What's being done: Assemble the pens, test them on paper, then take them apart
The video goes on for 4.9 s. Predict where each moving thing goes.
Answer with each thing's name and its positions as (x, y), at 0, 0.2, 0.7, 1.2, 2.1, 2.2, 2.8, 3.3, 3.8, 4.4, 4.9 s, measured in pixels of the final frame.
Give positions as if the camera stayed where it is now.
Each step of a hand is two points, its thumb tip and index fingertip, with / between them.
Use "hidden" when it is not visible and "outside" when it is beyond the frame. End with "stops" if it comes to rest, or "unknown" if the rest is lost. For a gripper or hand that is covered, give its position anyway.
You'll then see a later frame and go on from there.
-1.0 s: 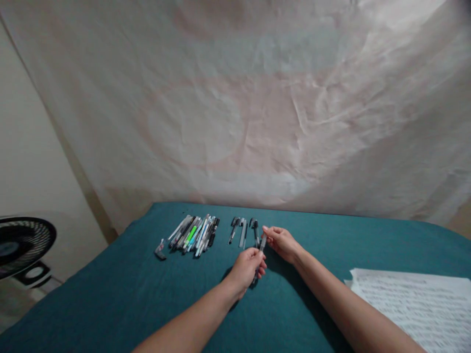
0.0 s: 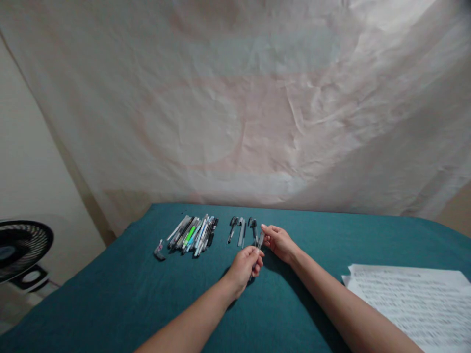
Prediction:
clear pen barrel: (256, 259) (256, 259) (257, 260) (256, 261) (256, 262) (256, 262) (256, 261) (257, 261) (257, 265) stops
gray pen grip section: (261, 238) (261, 238) (262, 238) (261, 238) (261, 238) (261, 238) (262, 238) (264, 235) (268, 231) (263, 226) (260, 223)
left hand: (261, 250)/(262, 256) (260, 250)/(262, 256) (260, 250)/(264, 257) (260, 250)/(264, 257) (260, 250)/(264, 257) (260, 250)/(264, 257) (259, 250)/(265, 257) (260, 250)/(266, 256) (262, 252)/(264, 248) (260, 251)/(262, 249) (258, 249)/(260, 247)
right hand: (264, 227)/(268, 235) (265, 228)/(264, 233) (265, 227)/(263, 233) (265, 227)/(263, 232) (264, 228)/(262, 232) (263, 230)/(263, 234) (264, 228)/(263, 231) (268, 227)/(265, 225) (272, 223)/(268, 221) (261, 218)/(264, 219) (258, 217)/(262, 223)

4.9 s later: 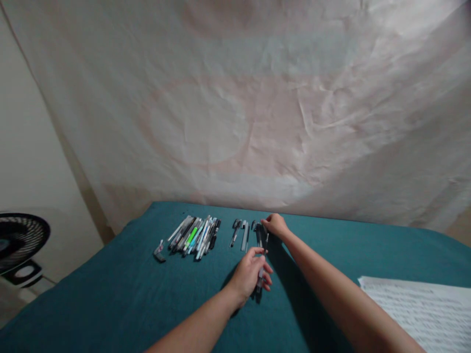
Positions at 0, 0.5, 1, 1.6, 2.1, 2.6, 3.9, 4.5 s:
clear pen barrel: (261, 275) (261, 276) (261, 276) (262, 274) (262, 274) (262, 275) (274, 243) (274, 243)
thin ink refill: hidden hidden hidden hidden (263, 243) (272, 239) stops
left hand: (265, 256)/(266, 253) (264, 256)/(265, 252) (265, 257)/(266, 253) (264, 255)/(265, 252) (263, 255)/(264, 251) (263, 255)/(265, 254) (256, 248)/(259, 251) (236, 245)/(240, 240)
right hand: (263, 221)/(266, 227) (268, 230)/(266, 236) (272, 224)/(272, 227) (272, 226)/(271, 230) (266, 233)/(264, 235) (272, 230)/(273, 234) stops

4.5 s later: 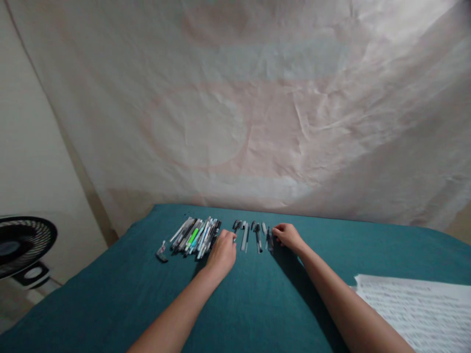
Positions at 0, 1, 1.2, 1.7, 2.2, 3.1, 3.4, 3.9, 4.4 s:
black pen with rubber grip: (217, 227) (220, 233) (234, 226) (261, 244) (266, 250) stops
left hand: (235, 244)/(239, 240) (218, 238)/(217, 238) (229, 235)/(230, 232) (256, 247)/(260, 256) (258, 249)/(266, 261) stops
right hand: (272, 231)/(272, 233) (273, 225)/(272, 227) (270, 221)/(269, 225) (263, 222)/(266, 229) (267, 225)/(261, 227) (266, 228)/(268, 234) (271, 229)/(264, 230) (270, 230)/(267, 232) (269, 229)/(269, 233)

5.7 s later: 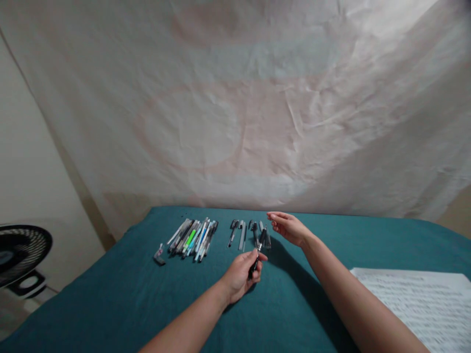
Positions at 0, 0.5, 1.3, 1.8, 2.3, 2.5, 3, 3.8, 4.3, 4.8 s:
black pen with rubber grip: (258, 250) (259, 250) (259, 250) (251, 249) (243, 247) (243, 248) (241, 248) (243, 248) stops
small pen tip cone: (269, 216) (274, 228) (273, 229) hidden hidden hidden hidden hidden hidden hidden
left hand: (256, 250)/(265, 260) (257, 250)/(265, 260) (257, 250)/(265, 260) (258, 252)/(257, 258) (253, 249)/(254, 251) (254, 249)/(254, 252) (251, 247)/(251, 250) (253, 248)/(253, 255) stops
right hand: (273, 218)/(269, 216) (274, 227)/(275, 227) (277, 231)/(275, 227) (274, 230)/(271, 229) (261, 250)/(258, 246) (262, 253)/(258, 248) (264, 246)/(259, 242) (261, 256)/(252, 254) (276, 231)/(273, 228) (273, 228)/(270, 224)

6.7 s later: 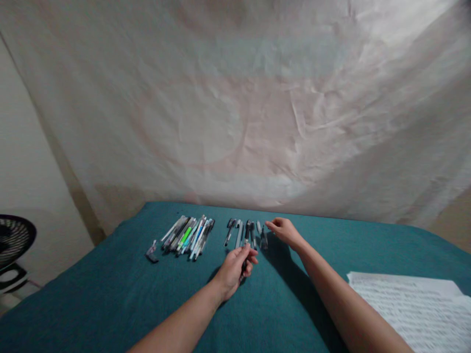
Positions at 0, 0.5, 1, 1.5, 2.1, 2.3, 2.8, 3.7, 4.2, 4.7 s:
black pen with rubber grip: (247, 247) (250, 248) (258, 252) (256, 250) (255, 249) (254, 250) (255, 249) (252, 248) (284, 239) (282, 240)
black ink refill: hidden hidden (274, 218) (282, 241) (276, 241) stops
left hand: (248, 244)/(256, 254) (250, 247)/(259, 257) (259, 255)/(265, 266) (257, 251)/(265, 262) (254, 250)/(263, 260) (254, 250)/(263, 260) (255, 250)/(264, 261) (251, 248)/(261, 258) stops
right hand: (267, 223)/(270, 230) (257, 226)/(254, 229) (284, 201)/(283, 203) (274, 222)/(278, 227) (275, 233)/(276, 231) (275, 233)/(275, 231) (271, 230)/(269, 228) (258, 233)/(254, 237) (278, 218)/(277, 225) (276, 224)/(277, 224)

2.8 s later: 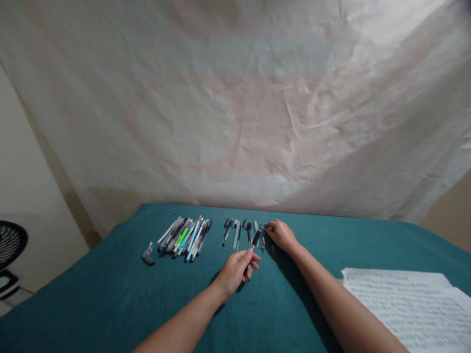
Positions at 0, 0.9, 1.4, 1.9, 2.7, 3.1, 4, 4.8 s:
black pen with rubber grip: (252, 249) (248, 248) (280, 238) (278, 239) (275, 240) stops
left hand: (251, 250)/(260, 260) (247, 248)/(257, 257) (245, 247)/(259, 258) (247, 247)/(260, 258) (252, 251)/(261, 260) (224, 240)/(225, 237) (209, 240)/(204, 237) (213, 234)/(208, 234)
right hand: (268, 230)/(266, 228) (254, 233)/(251, 236) (274, 218)/(274, 225) (273, 223)/(274, 223) (275, 226)/(273, 226) (275, 226)/(273, 226) (276, 227)/(274, 226) (279, 226)/(276, 223)

